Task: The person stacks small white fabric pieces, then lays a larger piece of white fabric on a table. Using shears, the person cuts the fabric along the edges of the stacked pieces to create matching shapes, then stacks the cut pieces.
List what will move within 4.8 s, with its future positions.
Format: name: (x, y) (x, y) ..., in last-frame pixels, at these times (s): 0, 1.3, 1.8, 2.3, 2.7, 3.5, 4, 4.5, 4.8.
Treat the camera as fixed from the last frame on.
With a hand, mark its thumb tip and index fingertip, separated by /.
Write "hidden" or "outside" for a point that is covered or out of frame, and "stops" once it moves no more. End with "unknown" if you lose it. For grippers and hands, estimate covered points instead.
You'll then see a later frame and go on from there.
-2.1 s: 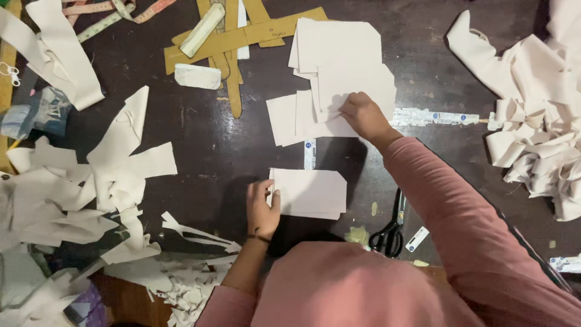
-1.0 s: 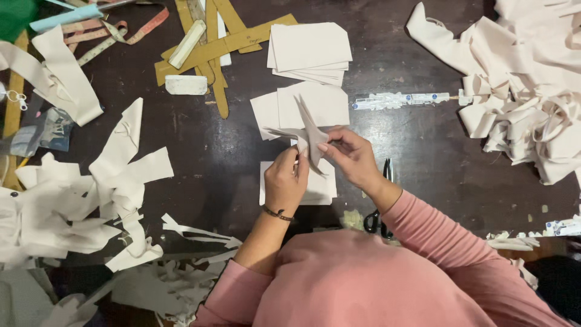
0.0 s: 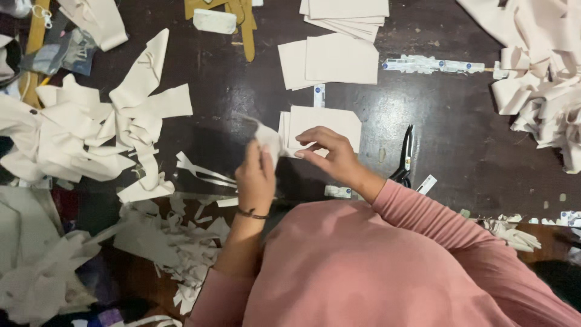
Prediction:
stack of white fabric pocket pieces: (325, 123) (325, 123) (325, 123) (315, 128) (308, 136) (314, 146) (319, 147) (322, 142) (326, 140)
small bunch of white fabric pocket pieces: (267, 141) (244, 155) (334, 112) hidden hidden hidden hidden hidden hidden
left hand: (266, 157)/(262, 149) (236, 169)/(232, 165) (298, 152)/(292, 148) (319, 145)/(303, 152) (317, 151)/(296, 154) (315, 167)/(307, 165) (323, 169)/(321, 161) (324, 171)/(319, 164) (327, 172)/(324, 169)
right hand: (299, 157)/(298, 145) (342, 130)/(341, 124) (355, 113)/(351, 112) (321, 147)/(320, 139) (318, 144)/(320, 143) (338, 150)/(338, 140) (327, 165)/(328, 156) (332, 159)/(328, 152) (327, 159)/(328, 151)

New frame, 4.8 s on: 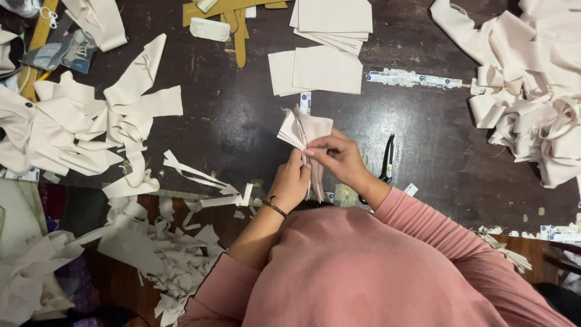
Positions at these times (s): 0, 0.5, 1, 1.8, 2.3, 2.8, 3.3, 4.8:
stack of white fabric pocket pieces: (306, 138) (304, 140) (287, 132) (291, 134) (284, 146) (272, 134) stops
thin stack of white fabric pocket pieces: (315, 70) (315, 70) (315, 70) (312, 67) (302, 64) (290, 99) (303, 108) hidden
left hand: (308, 171)/(305, 168) (306, 172)/(306, 169) (302, 168)/(283, 157) (288, 154)/(279, 156) (282, 167)/(273, 176) (296, 108)/(291, 110) (302, 118)/(300, 117) (281, 132)/(285, 137)
right hand: (306, 157)/(308, 149) (308, 153)/(312, 151) (291, 150)/(286, 139) (328, 84)/(328, 81) (302, 87)/(302, 84) (299, 114)/(297, 108) (306, 99)/(307, 96) (337, 37)/(331, 32)

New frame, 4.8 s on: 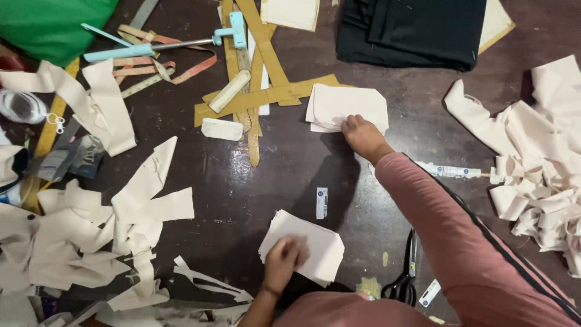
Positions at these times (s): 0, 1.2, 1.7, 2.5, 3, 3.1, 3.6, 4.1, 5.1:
thick fanned stack of white fabric pocket pieces: (347, 108) (318, 259) (259, 280) (228, 298) (230, 285) (231, 283) (234, 281) (233, 284) (257, 309)
left hand: (300, 246)/(304, 246) (321, 271)/(316, 262) (258, 288)/(249, 273) (240, 309)/(235, 290) (241, 297)/(237, 282) (242, 297)/(238, 282) (245, 295)/(243, 280) (243, 296)/(242, 283) outside/(269, 325)
right hand: (352, 135)/(346, 130) (323, 262)/(324, 254) (356, 238)/(354, 235) (236, 306)/(244, 292) (247, 285)/(249, 278) (251, 282)/(252, 270) (245, 286)/(246, 276) (243, 283)/(248, 281) (266, 305)/(272, 298)

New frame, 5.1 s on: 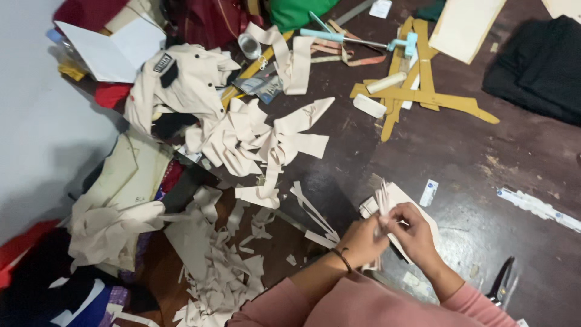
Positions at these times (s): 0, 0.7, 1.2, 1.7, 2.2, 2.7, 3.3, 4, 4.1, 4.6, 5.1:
thick fanned stack of white fabric pocket pieces: (381, 218) (334, 174) (297, 133) (276, 143) (395, 222) (415, 229) (406, 230) (385, 224) (394, 227) (406, 224) (380, 203)
cream shirt with black patches: (180, 86) (174, 82) (191, 88) (210, 95) stops
left hand: (390, 245)/(384, 236) (202, 106)/(195, 93) (193, 86)/(192, 85) (277, 147)/(274, 146) (396, 219)/(394, 216) (418, 231)/(414, 228) (409, 229)/(402, 220) (384, 226)/(380, 219) (384, 222)/(383, 221) (399, 223)/(394, 224) (373, 210)/(370, 211)
right hand: (385, 224)/(390, 222) (350, 187)/(344, 173) (313, 143)/(307, 131) (284, 134)/(284, 135) (410, 214)/(408, 214) (427, 230)/(428, 229) (425, 226)/(424, 224) (396, 232)/(403, 223) (397, 231)/(406, 219) (418, 223)/(416, 221) (474, 203)/(473, 201)

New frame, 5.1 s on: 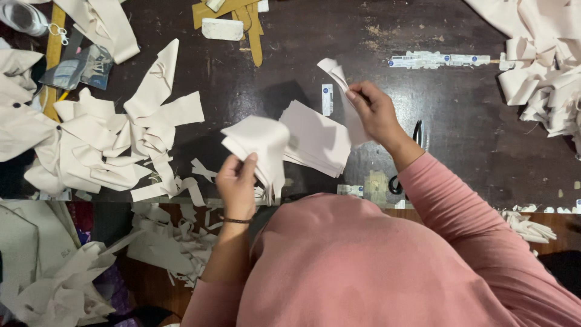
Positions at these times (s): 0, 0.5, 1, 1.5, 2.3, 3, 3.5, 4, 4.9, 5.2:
stack of white fabric pocket pieces: (316, 138) (316, 138) (316, 138) (316, 138) (316, 138) (316, 138) (316, 138) (294, 98) (285, 58) (285, 58)
thick fanned stack of white fabric pocket pieces: (260, 148) (283, 137) (300, 141) (301, 148) (289, 142) (261, 152) (313, 110) hidden hidden hidden
black shears: (407, 165) (407, 165) (407, 165) (407, 165) (407, 165) (407, 165) (407, 165) (407, 165) (422, 143) (341, 53)
left hand: (255, 160)/(254, 162) (284, 150)/(285, 153) (302, 148)/(296, 144) (298, 147)/(295, 148) (283, 148)/(285, 151) (254, 156)/(258, 155) (296, 134)/(293, 133) (248, 182)/(248, 178) unknown
right hand: (349, 99)/(349, 96) (288, 155)/(294, 138) (305, 142)/(304, 136) (306, 141)/(306, 140) (289, 154)/(294, 145) (317, 135)/(320, 128) (330, 140)/(318, 127) (308, 137)/(290, 121) (418, 153)/(422, 145) (473, 90)/(492, 75)

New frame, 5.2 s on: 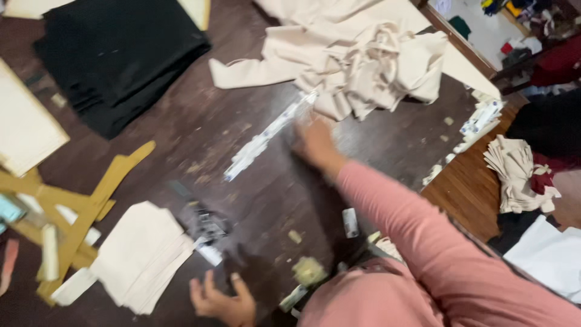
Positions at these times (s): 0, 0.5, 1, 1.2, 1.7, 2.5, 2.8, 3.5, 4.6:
tangled white fabric remnant: (377, 73) (330, 173) (322, 187) (326, 164) (317, 171) (291, 221) (285, 230) (324, 187) (313, 240)
left hand: (233, 282)/(208, 280) (328, 200)/(294, 194) (226, 264)/(208, 259) (243, 282)/(226, 275) (234, 313)/(230, 312) outside outside (274, 326)/(275, 314) (325, 261)/(299, 248)
right hand: (295, 155)/(296, 136) (359, 194)/(351, 185) (417, 122)/(413, 118) (456, 105)/(452, 95) (346, 170)/(336, 163) (278, 311)/(257, 282) outside/(254, 320) (359, 245)/(356, 239) (328, 245)/(304, 230)

